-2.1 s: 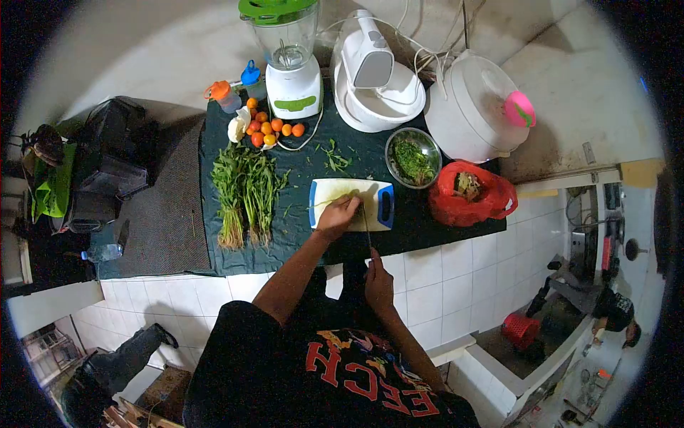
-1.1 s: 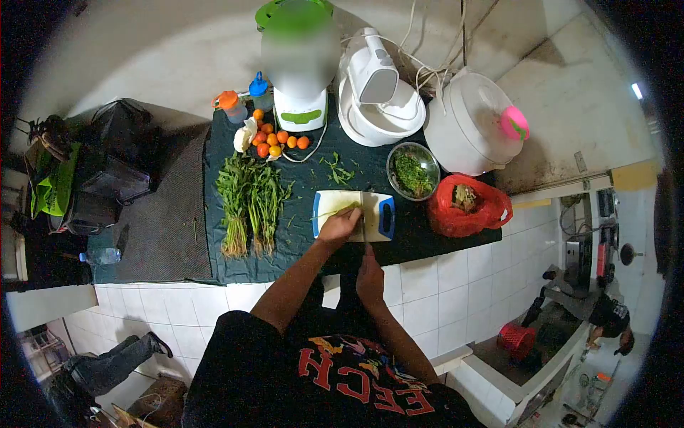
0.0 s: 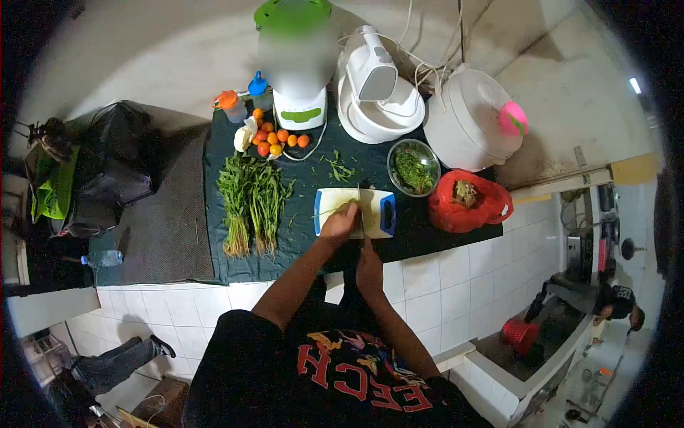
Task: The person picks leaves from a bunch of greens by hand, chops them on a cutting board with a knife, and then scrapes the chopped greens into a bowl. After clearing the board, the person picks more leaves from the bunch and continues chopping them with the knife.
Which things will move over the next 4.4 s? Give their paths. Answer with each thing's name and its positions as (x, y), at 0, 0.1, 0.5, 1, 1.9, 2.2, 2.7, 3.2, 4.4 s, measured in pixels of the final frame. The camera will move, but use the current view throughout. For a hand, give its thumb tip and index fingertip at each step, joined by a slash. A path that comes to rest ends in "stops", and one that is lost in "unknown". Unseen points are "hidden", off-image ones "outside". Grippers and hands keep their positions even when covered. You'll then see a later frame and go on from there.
left hand: (356, 213)/(355, 203) (354, 215)/(355, 204) (350, 217)/(351, 207) (349, 220)/(353, 207) (347, 218)/(351, 209) (349, 213)/(348, 205) (347, 218)/(349, 208) (346, 217)/(347, 208) (340, 224)/(345, 211)
right hand: (364, 253)/(369, 233) (364, 249)/(369, 229) (362, 252)/(366, 237) (361, 251)/(366, 235) (359, 252)/(364, 238) (360, 243)/(364, 228) (358, 240)/(362, 226) (355, 241)/(360, 229) (351, 239)/(355, 229)

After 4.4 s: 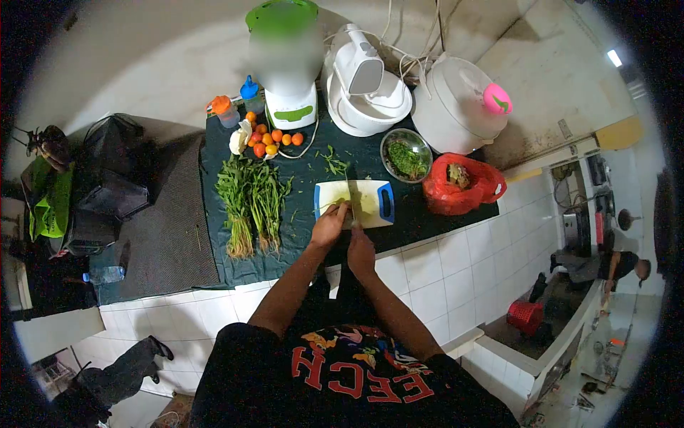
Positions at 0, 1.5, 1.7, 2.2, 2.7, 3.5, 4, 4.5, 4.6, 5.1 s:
kitchen knife: (352, 208) (349, 197) (350, 197) (348, 199) (348, 198) (351, 202) (351, 195) stops
left hand: (341, 215)/(345, 202) (342, 211)/(343, 199) (341, 210)/(343, 198) (341, 213)/(343, 201) (344, 212)/(342, 200) (346, 205)/(344, 192) (345, 202)/(339, 187) (345, 203)/(339, 189) (344, 203)/(337, 190) (344, 203)/(340, 196)

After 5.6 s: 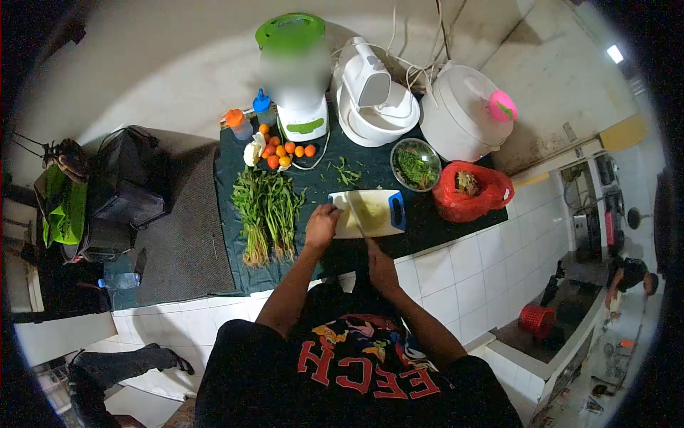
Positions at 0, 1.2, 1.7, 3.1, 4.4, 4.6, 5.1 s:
kitchen knife: (357, 220) (360, 216) (359, 212) (355, 202) (352, 204) (351, 198) (348, 195)
thin green stems: (339, 210) (354, 210) (353, 210) stops
left hand: (336, 215)/(339, 209) (350, 217)/(356, 210) (350, 217)/(355, 208) (349, 218)/(351, 214) (347, 214)/(350, 209) (347, 212)/(348, 209) (345, 217)/(348, 210)
right hand: (371, 249)/(370, 236) (369, 247)/(373, 234) (365, 236)/(367, 227) (362, 229)/(363, 216) (359, 233)/(360, 223) (360, 224)/(360, 214) (359, 225)/(358, 211)

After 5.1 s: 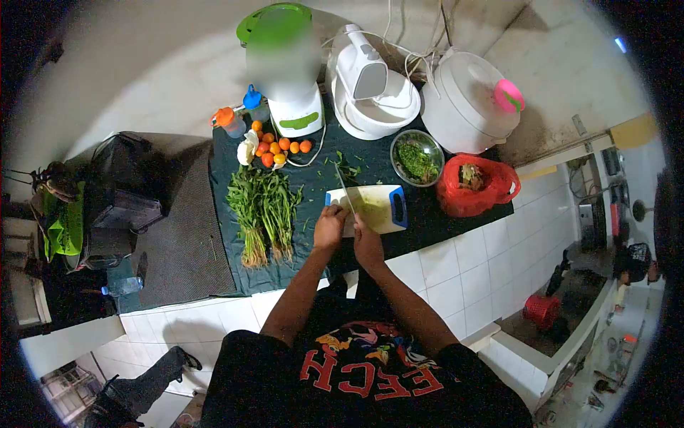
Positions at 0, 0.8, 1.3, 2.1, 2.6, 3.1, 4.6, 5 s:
left hand: (343, 216)/(347, 208) (342, 216)/(345, 210) (342, 216)/(343, 209) (340, 214)/(336, 199) (341, 212)/(338, 198) (340, 214)/(339, 203) (338, 212)/(334, 205) (339, 210)/(330, 202)

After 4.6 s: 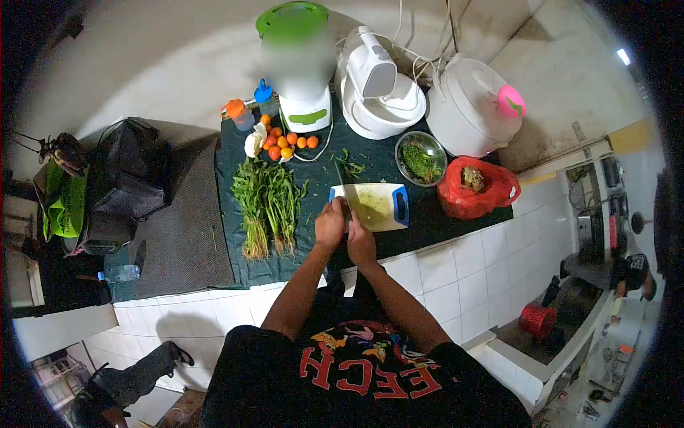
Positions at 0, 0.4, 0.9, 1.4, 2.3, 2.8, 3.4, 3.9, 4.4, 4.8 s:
kitchen knife: (345, 192) (346, 194) (359, 207) (375, 217) (419, 184) (408, 173) (402, 186) stops
small leafy green sprig: hidden hidden hidden hidden (347, 163) (336, 164) (326, 199) (337, 196) (336, 218) (354, 207)
left hand: (342, 206)/(338, 199) (343, 205)/(334, 196) (349, 208)/(343, 197) (332, 172)/(334, 175) (347, 158)/(342, 159) (336, 161)/(332, 162) (324, 187)/(327, 189) (336, 181)/(341, 185) (326, 208)/(329, 207) (341, 195)/(345, 194)
right hand: (350, 219)/(355, 207) (352, 221)/(354, 210) (366, 232)/(369, 220) (379, 246)/(376, 233) (414, 229)/(418, 216) (396, 208)/(399, 206) (352, 161)/(353, 161) (362, 157)/(364, 155) (359, 158)/(361, 158) (364, 172)/(365, 178)

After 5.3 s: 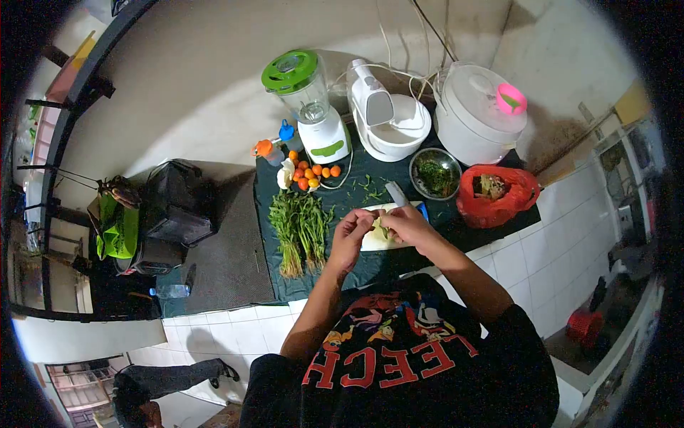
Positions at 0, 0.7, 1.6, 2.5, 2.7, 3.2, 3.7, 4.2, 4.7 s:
small leafy green sprig: (379, 225) (378, 231) (377, 261) (379, 249) (379, 245) (385, 243) (382, 242) (386, 241) (380, 230)
left hand: (367, 215)/(372, 214) (372, 228)/(375, 226) (378, 252)/(375, 240) (376, 254)/(376, 244) (381, 255)/(374, 238) (380, 252)/(382, 243) (375, 252)/(380, 238) (384, 248)/(380, 247) (368, 222)/(382, 224)
right hand: (380, 213)/(384, 227) (385, 225)/(382, 221) (386, 255)/(383, 250) (394, 237)/(394, 234) (396, 237)/(395, 234) (395, 238)/(396, 234) (398, 235)/(400, 233) (403, 232)/(404, 228) (390, 235)/(392, 232)

